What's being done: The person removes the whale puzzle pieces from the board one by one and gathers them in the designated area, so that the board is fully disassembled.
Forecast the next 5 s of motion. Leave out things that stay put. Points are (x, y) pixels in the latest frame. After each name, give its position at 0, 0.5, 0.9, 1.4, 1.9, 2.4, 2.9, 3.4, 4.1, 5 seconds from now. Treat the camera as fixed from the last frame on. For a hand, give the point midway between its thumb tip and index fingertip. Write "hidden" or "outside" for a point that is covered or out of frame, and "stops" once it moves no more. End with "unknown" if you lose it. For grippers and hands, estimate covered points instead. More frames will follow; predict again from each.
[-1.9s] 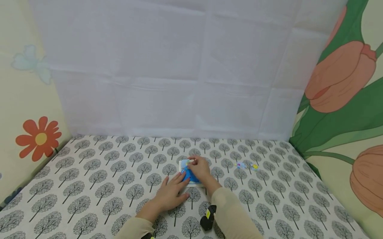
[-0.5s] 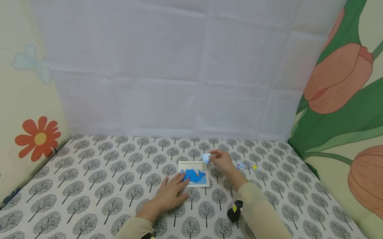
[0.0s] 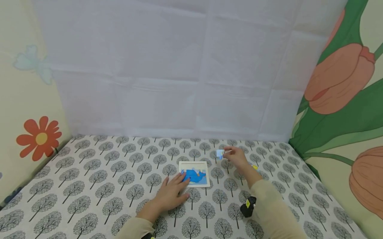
light blue corner puzzle piece: (220, 153) (224, 155) (225, 158) (225, 161) stops
right hand: (210, 152) (214, 152) (215, 155) (216, 158) (216, 159) (217, 159) (218, 157) (214, 154) (199, 164) (192, 171)

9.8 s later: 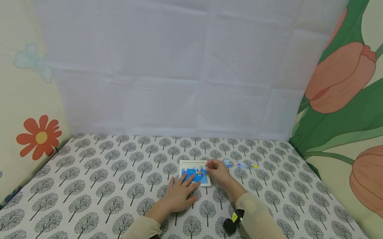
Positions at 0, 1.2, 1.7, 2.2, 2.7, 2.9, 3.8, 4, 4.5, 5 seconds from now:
blue whale tail puzzle piece: (204, 169) (211, 164) (224, 160) (238, 162) (251, 164) (255, 166) (261, 173) (261, 175) stops
right hand: (194, 167) (201, 160) (213, 156) (227, 157) (239, 160) (244, 162) (250, 168) (250, 170) stops

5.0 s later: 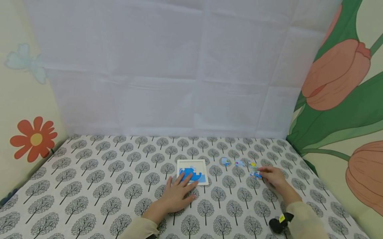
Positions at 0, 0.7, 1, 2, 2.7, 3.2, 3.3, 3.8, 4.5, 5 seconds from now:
right hand: (246, 170) (246, 170) (246, 168) (220, 155) (193, 160) (185, 165) (185, 166) stops

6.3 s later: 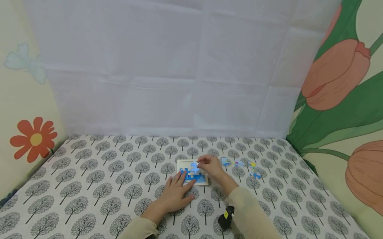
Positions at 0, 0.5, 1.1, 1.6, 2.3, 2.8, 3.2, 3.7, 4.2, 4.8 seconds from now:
blue whale body puzzle piece: (195, 167) (204, 164) (221, 163) (235, 165) (241, 170) (241, 172) stops
right hand: (185, 163) (195, 160) (210, 159) (225, 160) (231, 166) (231, 168) (231, 169) (231, 168) (231, 166) (209, 162)

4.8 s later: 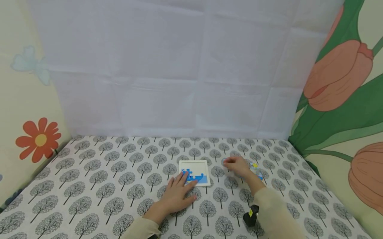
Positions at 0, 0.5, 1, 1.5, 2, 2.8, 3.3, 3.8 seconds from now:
right hand: (211, 162) (190, 162) (181, 165) (179, 167) stops

